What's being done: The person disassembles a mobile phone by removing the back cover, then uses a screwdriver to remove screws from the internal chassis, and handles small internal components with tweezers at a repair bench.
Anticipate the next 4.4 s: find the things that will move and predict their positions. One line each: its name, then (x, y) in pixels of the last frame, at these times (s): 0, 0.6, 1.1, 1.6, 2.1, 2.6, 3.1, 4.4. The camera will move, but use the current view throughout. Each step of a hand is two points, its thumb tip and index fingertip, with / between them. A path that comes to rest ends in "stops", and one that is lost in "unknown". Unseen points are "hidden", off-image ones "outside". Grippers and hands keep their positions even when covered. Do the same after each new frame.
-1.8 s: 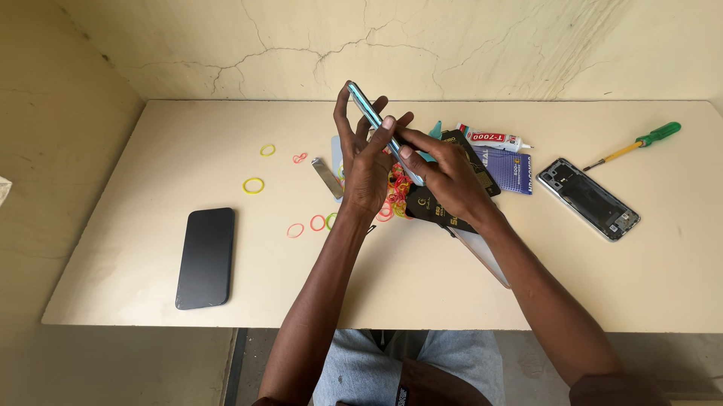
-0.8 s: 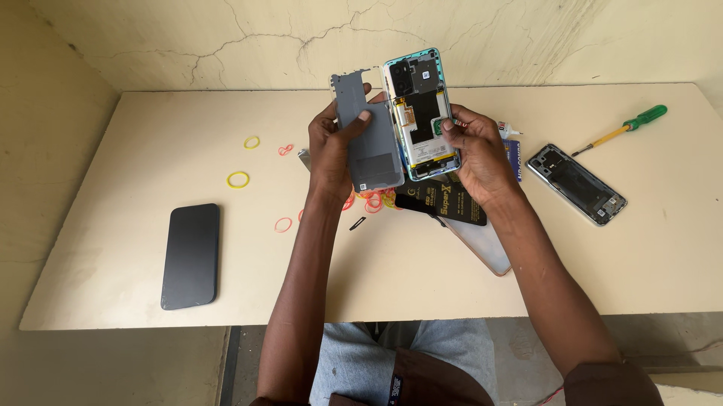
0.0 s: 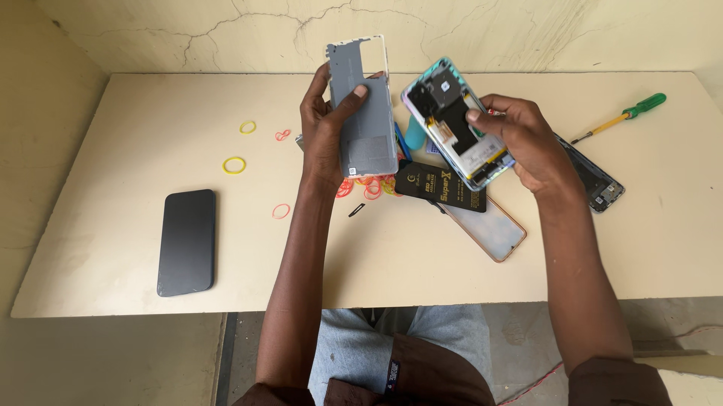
teal smartphone body: (458, 124) (408, 232) (400, 244) stops
grey phone back cover: (363, 108) (373, 115) (362, 115) (329, 104) (321, 83) (263, 81) (273, 88) (321, 66)
black Super X screen protector: (442, 185) (442, 185) (442, 185) (445, 180) (470, 177) (470, 177) (470, 177) hidden
black screen protector with yellow shield logo: (459, 136) (459, 136) (459, 136) (459, 136) (489, 123) (473, 159) (480, 167) (480, 167)
translucent phone case: (483, 222) (483, 222) (483, 222) (486, 220) (506, 219) stops
left hand: (368, 94)/(348, 62) (397, 107)/(367, 70) (379, 93)/(368, 83) (338, 94)/(314, 82) (327, 81)/(298, 69) (276, 81)/(234, 77) (273, 91)/(233, 81) (326, 86)/(302, 61)
right hand: (471, 122)/(463, 119) (409, 228)/(408, 208) (402, 195)/(402, 192) (443, 205)/(443, 166) (470, 154)/(469, 129) (449, 166)/(446, 156) (360, 156)/(337, 141) (398, 171)/(399, 163)

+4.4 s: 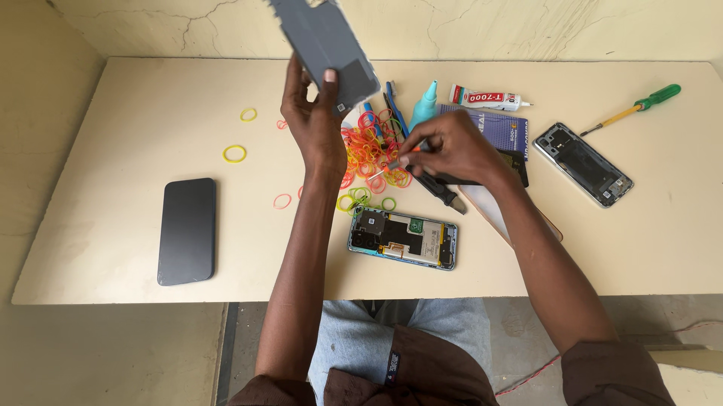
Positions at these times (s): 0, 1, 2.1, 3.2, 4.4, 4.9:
grey phone back cover: (328, 51) (410, 124) (399, 143) (405, 136) stops
orange-handled screwdriver: (404, 160) (409, 203) stops
left hand: (333, 73)/(307, 46) (386, 80)/(383, 56) (366, 77)/(370, 81) (407, 106)/(398, 82) (396, 115)/(396, 93) (405, 105)/(390, 100)
right hand: (405, 161)/(406, 153) (406, 152)/(410, 144) (399, 167)/(399, 157) (414, 152)/(413, 149) stops

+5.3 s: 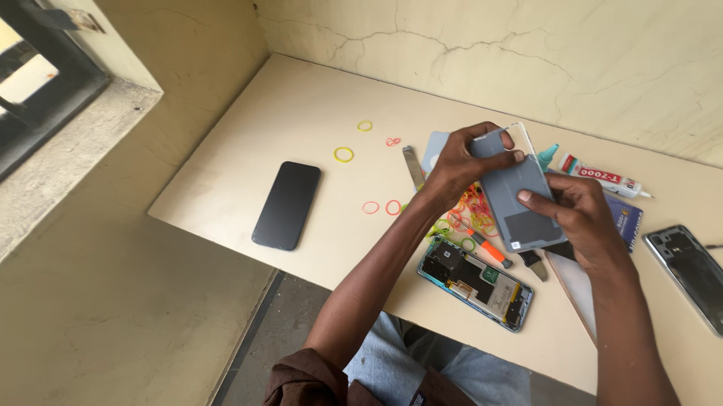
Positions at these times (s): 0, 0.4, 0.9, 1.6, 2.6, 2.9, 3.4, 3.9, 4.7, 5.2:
grey phone back cover: (517, 188) (521, 187) (518, 187) (521, 185) (518, 188) (521, 185) (526, 187) (520, 190) (509, 221) (472, 207)
left hand: (522, 159)/(509, 152) (521, 161)/(506, 154) (520, 158)/(501, 154) (522, 159)/(500, 156) (521, 155)/(497, 157) (515, 163)/(502, 156) (518, 151)/(504, 152) (508, 147)/(495, 142) (509, 172)/(519, 157) (474, 155)/(481, 137)
right hand: (522, 200)/(518, 190) (520, 202)/(516, 198) (519, 201)/(515, 196) (523, 202)/(522, 197) (520, 204)/(519, 201) (524, 201)/(521, 197) (526, 201)/(524, 198) (521, 205)/(522, 204) (520, 229)/(513, 223) (498, 286)/(498, 259)

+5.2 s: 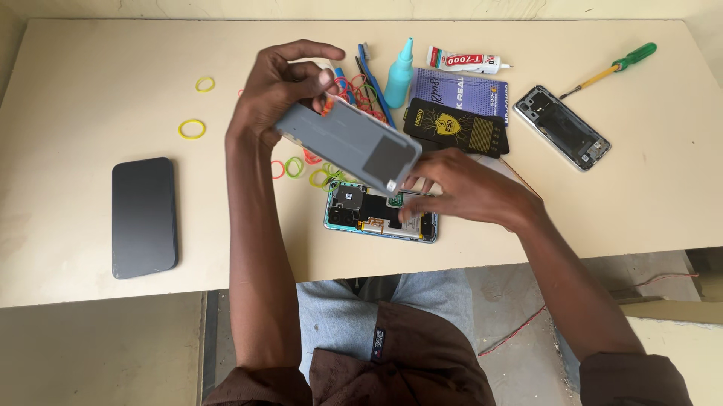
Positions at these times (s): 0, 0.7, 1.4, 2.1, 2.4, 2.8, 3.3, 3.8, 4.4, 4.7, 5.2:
teal smartphone body: (381, 212) (399, 202) (446, 102) (388, 97) (388, 97) (394, 111) (389, 118) (389, 121) (385, 124) (387, 118) (389, 118)
grey phone back cover: (348, 141) (312, 124) (352, 169) (400, 214) stops
left hand: (335, 78)/(337, 55) (304, 78)/(305, 51) (344, 129)/(352, 112) (348, 57)/(359, 47) (356, 69)/(361, 41) (372, 80)/(376, 52) (365, 88)/(377, 59) (361, 91)/(375, 62) (362, 87)/(369, 65) (363, 83)/(367, 64) (363, 79)/(370, 60)
right hand: (402, 213)/(396, 185) (406, 228)/(395, 184) (448, 98)/(440, 75) (386, 99)/(396, 72) (384, 95)/(399, 61) (390, 85)/(387, 73) (414, 68)/(412, 72) (424, 62)/(422, 67) (435, 56)/(428, 58) (439, 64)/(434, 69) (433, 64)/(429, 63)

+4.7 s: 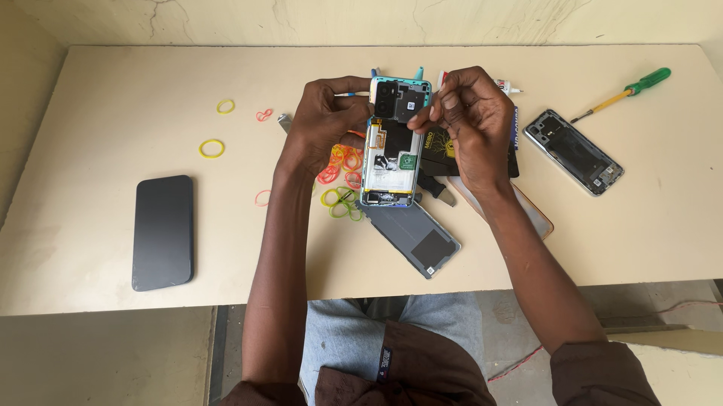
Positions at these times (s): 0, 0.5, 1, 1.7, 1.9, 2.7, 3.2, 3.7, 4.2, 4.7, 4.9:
teal smartphone body: (395, 142) (397, 143) (398, 135) (398, 135) (400, 131) (332, 102) (338, 126) (346, 146) (342, 150) (339, 148) (339, 157)
grey phone back cover: (411, 232) (411, 232) (411, 232) (411, 232) (411, 232) (411, 232) (411, 232) (401, 235) (396, 222) (395, 228) (415, 240)
orange-handled screwdriver: (395, 198) (395, 198) (395, 198) (395, 198) (395, 198) (395, 198) (397, 174) (400, 196) (424, 175) (395, 197) (404, 204)
left hand: (372, 109)/(377, 89) (373, 106)/(380, 86) (373, 116)/(377, 77) (373, 124)/(380, 85) (381, 108)/(383, 83) (319, 68)/(346, 65) (319, 73)/(355, 78) (316, 77)/(371, 81) (332, 84)/(379, 104) (333, 73)/(379, 102) (337, 76)/(384, 108)
right hand: (447, 93)/(442, 97) (441, 91)/(437, 89) (411, 118)/(406, 99) (408, 123)/(406, 104) (411, 119)/(407, 100) (423, 194)/(403, 177) (410, 188)/(400, 168) (395, 231)/(387, 198) (397, 199)/(396, 184) (400, 233)/(370, 190) (403, 233)/(380, 209)

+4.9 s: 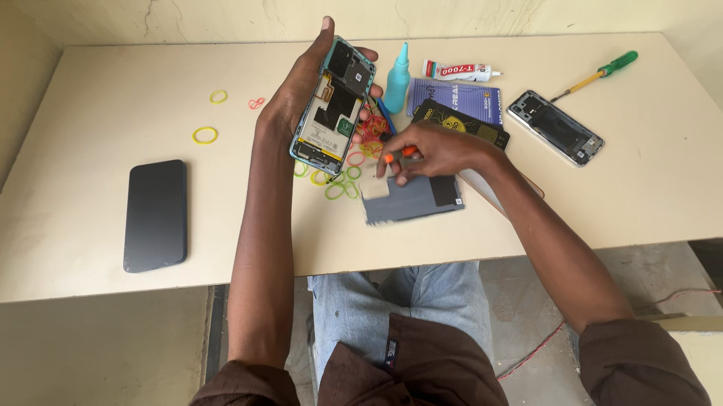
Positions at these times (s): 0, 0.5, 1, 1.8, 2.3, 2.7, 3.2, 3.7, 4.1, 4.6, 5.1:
teal smartphone body: (333, 106) (330, 100) (354, 116) (358, 115) (356, 122) (357, 122) (357, 124) (353, 122) (353, 124) stops
grey phone back cover: (412, 197) (394, 173) (392, 166) stops
orange-handled screwdriver: (399, 153) (388, 128) (436, 79) (430, 89) (424, 93) (423, 100) (425, 103) (421, 97) (418, 101) (425, 101) (414, 100)
left hand: (329, 14)/(376, 58) (322, 17)/(372, 57) (345, 31)/(395, 66) (350, 30)/(393, 73) (352, 39)/(384, 92) (355, 39)/(386, 94) (358, 41)/(390, 90) (356, 40)/(388, 88) (356, 42)/(387, 89) (353, 46)/(388, 93) (356, 48)/(395, 95)
right hand: (400, 192)/(376, 170) (387, 151)/(373, 131) (422, 84)/(421, 69) (425, 96)/(414, 87) (420, 100)/(413, 90) (428, 93)/(419, 72) (420, 103)/(419, 84) (422, 104)/(416, 82) (419, 109)/(415, 86) (424, 109)/(416, 94) (413, 105)/(408, 95)

